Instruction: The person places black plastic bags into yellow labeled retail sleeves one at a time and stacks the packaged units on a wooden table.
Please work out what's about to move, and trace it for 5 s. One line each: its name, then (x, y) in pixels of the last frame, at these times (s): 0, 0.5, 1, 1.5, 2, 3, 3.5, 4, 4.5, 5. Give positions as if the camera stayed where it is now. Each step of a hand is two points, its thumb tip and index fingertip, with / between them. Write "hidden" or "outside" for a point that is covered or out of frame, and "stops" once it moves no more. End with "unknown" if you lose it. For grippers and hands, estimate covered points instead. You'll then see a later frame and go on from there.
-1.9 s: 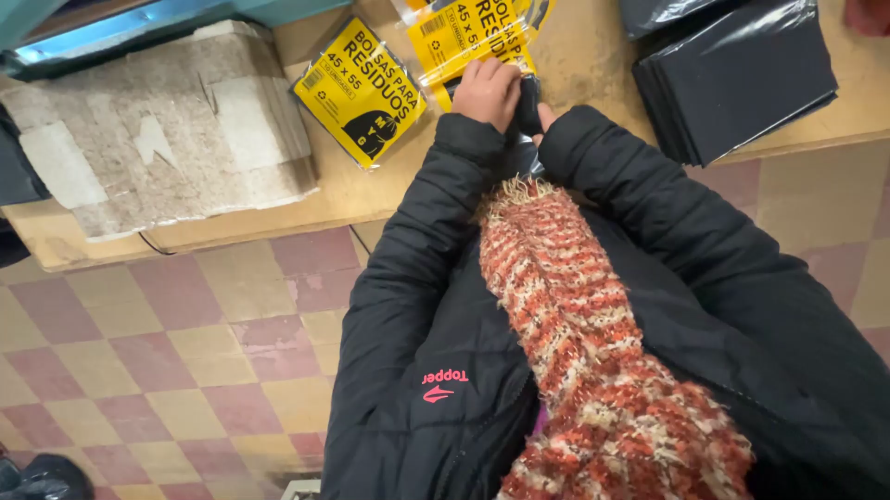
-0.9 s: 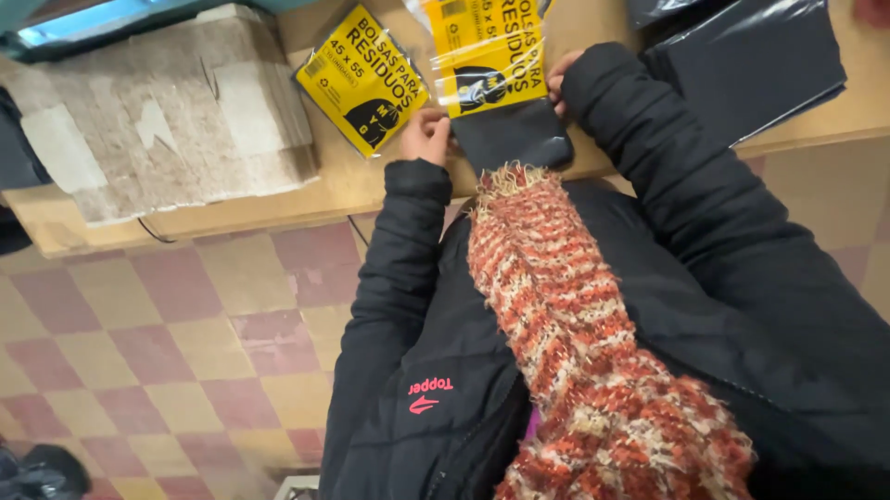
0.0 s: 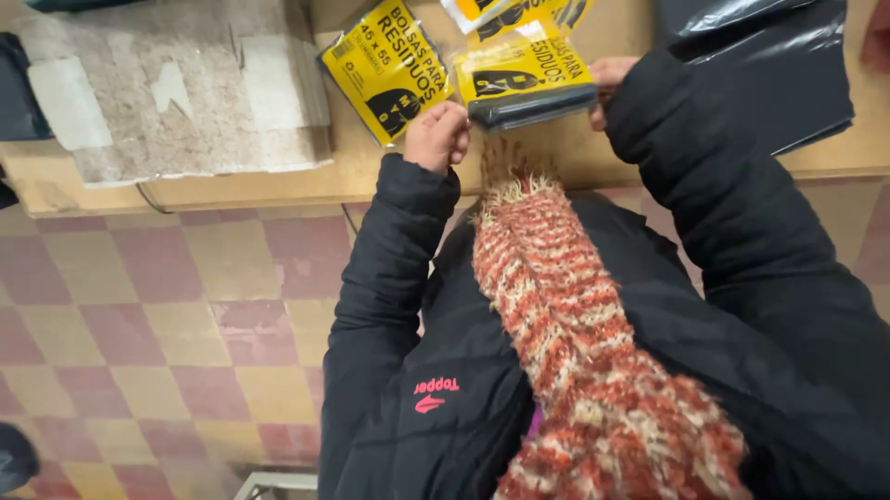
yellow labeled retail sleeve: (523, 75) (542, 109) (385, 64) (382, 81) stops
folded black plastic bag: (531, 106) (560, 75) hidden hidden hidden hidden hidden hidden hidden hidden
folded black plastic bag: (723, 14) (723, 14) outside (589, 92) (600, 84) (565, 117) (576, 101) (603, 95) (587, 147) (539, 156)
yellow labeled retail sleeve: hidden outside outside outside outside outside (510, 27) (506, 65) (498, 60) (497, 69)
left hand: (461, 106)/(468, 119) (501, 163)/(502, 135) (404, 111)/(404, 91) (523, 111)/(510, 79) (534, 66)/(518, 55) outside (506, 88)/(505, 83) (505, 119)/(509, 107) (521, 107)/(511, 102) (524, 106)/(530, 95)
right hand: (597, 77)/(593, 83) (536, 140)/(531, 140) (673, 18)/outside (552, 164)/(538, 131) (560, 140)/(551, 98) (580, 126)/(602, 97) (591, 101)/(596, 77) (631, 103)/(656, 74) (617, 150)/(631, 126) (563, 157)/(568, 118)

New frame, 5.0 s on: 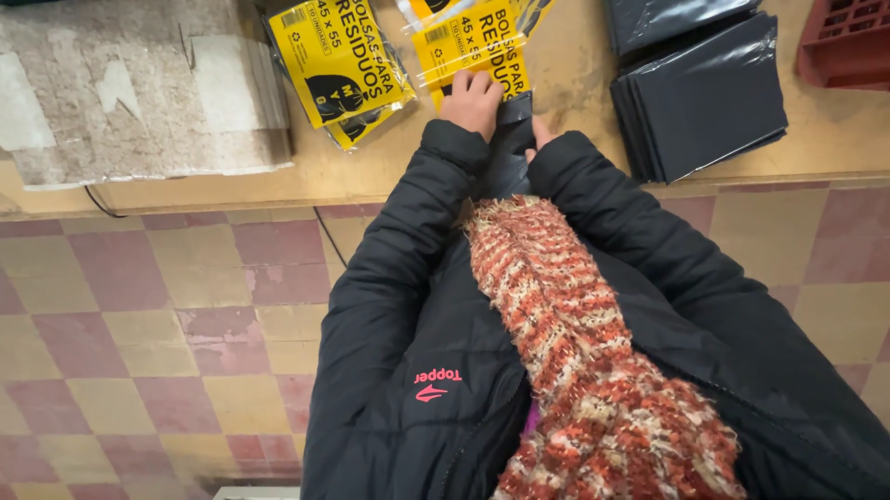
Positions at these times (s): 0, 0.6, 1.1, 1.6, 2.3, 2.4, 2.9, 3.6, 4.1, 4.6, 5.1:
folded black plastic bag: (509, 144) (503, 156) (500, 163) (496, 155) (496, 156) (500, 157) (511, 157) (511, 150) (512, 155) (513, 157) (546, 170)
yellow labeled retail sleeve: (470, 53) (463, 65) (471, 84) (477, 91) (497, 86) (496, 90) (516, 95) (511, 85) (503, 94) (509, 101) (547, 132)
left hand: (493, 97)/(499, 86) (501, 106)/(496, 103) (515, 108)/(517, 102) (447, 141)/(434, 129) (442, 121)/(436, 117) (443, 128)/(442, 124) (470, 137)/(457, 107) (462, 112)/(462, 107) (461, 142)/(463, 137) (466, 141)/(458, 142) (480, 173)/(463, 172)
right hand: (528, 152)/(533, 113) (517, 152)/(521, 111) (503, 140)/(506, 103) (533, 107)/(533, 97) (539, 109)/(542, 105) (540, 112)/(545, 110) (554, 128)/(556, 129) (552, 111)/(554, 113) (551, 115)/(555, 115) (561, 121)/(557, 128) (589, 139)/(577, 154)

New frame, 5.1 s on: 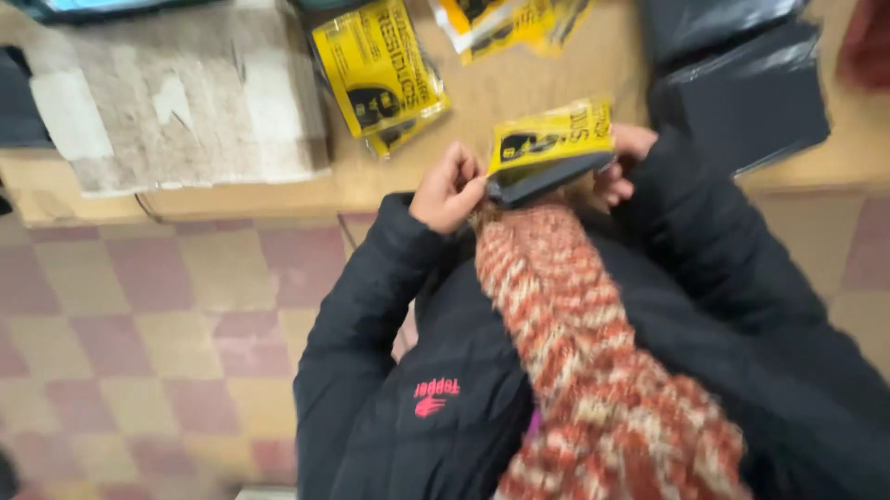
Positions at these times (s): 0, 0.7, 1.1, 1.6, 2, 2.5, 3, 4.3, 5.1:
yellow labeled retail sleeve: (552, 139) (527, 125) (520, 126) (483, 104) (387, 67) stops
folded black plastic bag: (716, 24) (716, 24) (716, 24) (716, 24) outside outside (556, 126) (556, 83) (575, 134)
yellow labeled retail sleeve: hidden hidden hidden hidden outside outside outside (500, 51) (484, 49)
left hand: (484, 181)/(467, 179) (529, 143)/(536, 121) (565, 153)/(545, 80) (462, 133)/(474, 121) (368, 90)/(321, 65) (491, 67)/(492, 62) (540, 100)/(546, 80) (493, 124)/(509, 102) (505, 96)/(498, 91)
right hand: (594, 145)/(583, 161) (587, 139)/(587, 153) (580, 149)/(586, 155) (538, 122)/(534, 132) (667, 12)/outside (649, 17)/(650, 17) (571, 113)/(617, 42) (562, 81)/(572, 54) (599, 144)/(612, 122)

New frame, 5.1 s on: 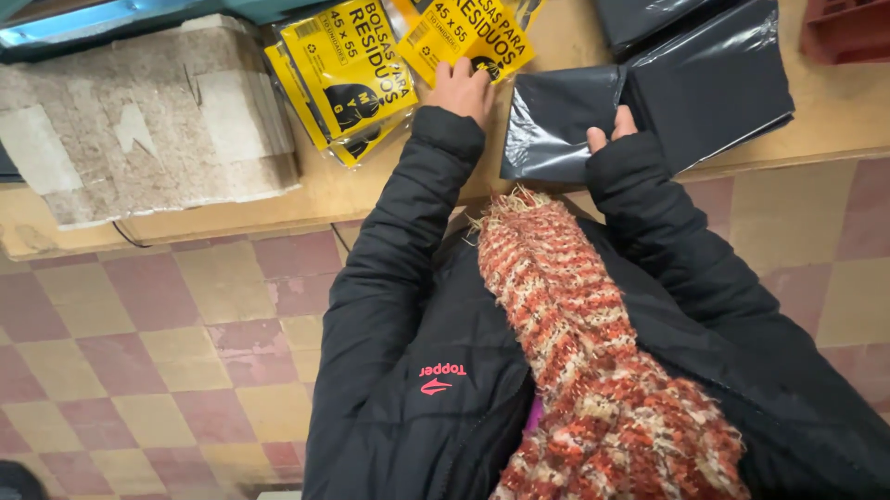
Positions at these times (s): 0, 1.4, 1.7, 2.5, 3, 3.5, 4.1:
folded black plastic bag: (563, 125) (521, 127) (517, 146) (516, 166) (527, 133) hidden hidden
yellow labeled retail sleeve: (466, 39) (474, 30) (478, 52) (501, 108) (520, 107) (394, 45) (368, 37)
folded black plastic bag: (661, 19) (661, 19) (661, 19) (661, 19) (661, 19) (661, 19) outside
left hand: (490, 87)/(482, 82) (521, 84)/(526, 77) (488, 140)/(487, 123) (463, 167)/(459, 168) (450, 153)/(453, 162) (418, 97)/(412, 77) (419, 71)/(402, 53)
right hand: (589, 132)/(601, 109) (527, 129)/(528, 82) (543, 101)/(557, 92) (559, 150)/(564, 146) (587, 91)/(594, 103) (568, 25)/(574, 6) outside

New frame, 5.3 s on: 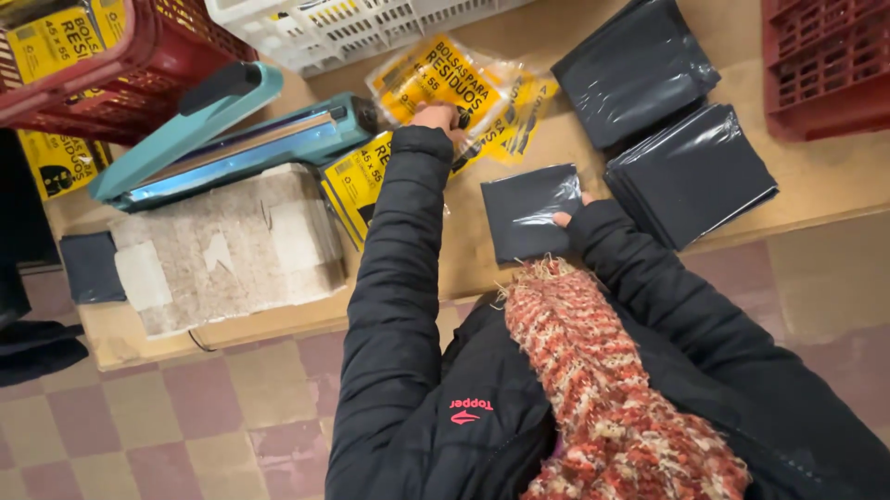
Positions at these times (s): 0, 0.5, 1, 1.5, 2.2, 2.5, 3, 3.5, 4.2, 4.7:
folded black plastic bag: (534, 212) (529, 219) (531, 215) (530, 213) (497, 234) (500, 232) (488, 235) (487, 245) (487, 244) (473, 227)
yellow labeled retail sleeve: (435, 86) (432, 88) (463, 134) (445, 154) (438, 169) (420, 179) (418, 184) (410, 187) (430, 188) (429, 162)
left hand: (459, 136)/(453, 124) (451, 115)/(448, 117) (478, 174)/(476, 174) (489, 186)/(485, 180) (501, 195)/(498, 186) (501, 192)/(498, 187) (504, 191)/(504, 186) (505, 192)/(504, 188) (509, 226)/(512, 216) (460, 209)/(441, 196)
right hand: (556, 214)/(564, 193) (554, 222)/(564, 194) (568, 215)/(567, 187) (570, 219)/(591, 194) (530, 230)/(537, 198) (536, 224)/(532, 189) (520, 233)/(523, 199) (519, 228)/(520, 202) (524, 215)/(526, 212) (534, 199)/(541, 181)

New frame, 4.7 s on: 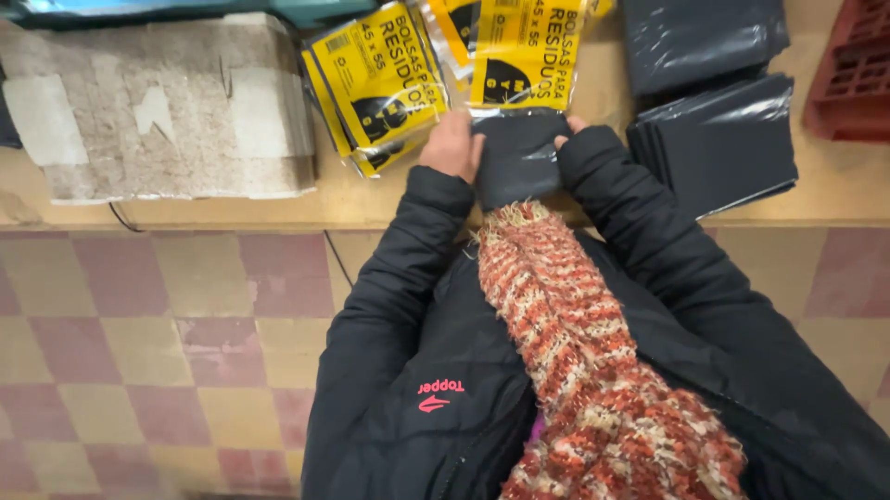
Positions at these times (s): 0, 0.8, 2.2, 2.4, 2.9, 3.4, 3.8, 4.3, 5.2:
folded black plastic bag: (520, 157) (536, 149) (546, 160) (548, 170) (527, 168) (521, 180) (525, 177) (525, 180) (561, 209)
yellow labeled retail sleeve: (526, 56) (548, 47) (519, 77) (527, 79) (507, 95) (500, 113) (517, 112) (517, 113) (534, 125)
left hand: (477, 129)/(460, 108) (489, 99)/(490, 92) (553, 126)/(562, 110) (575, 124)/(579, 117) (464, 157)/(450, 142) (466, 164)/(468, 169) (478, 172)/(476, 175) (479, 174)/(484, 165) (490, 201)/(500, 191)
right hand: (555, 136)/(567, 116) (572, 144)/(572, 130) (561, 163)/(565, 136) (551, 162)/(551, 139) (563, 129)/(562, 122) (556, 139)/(558, 140) (568, 144)/(569, 147) (556, 151)/(560, 147) (601, 151)/(610, 144)

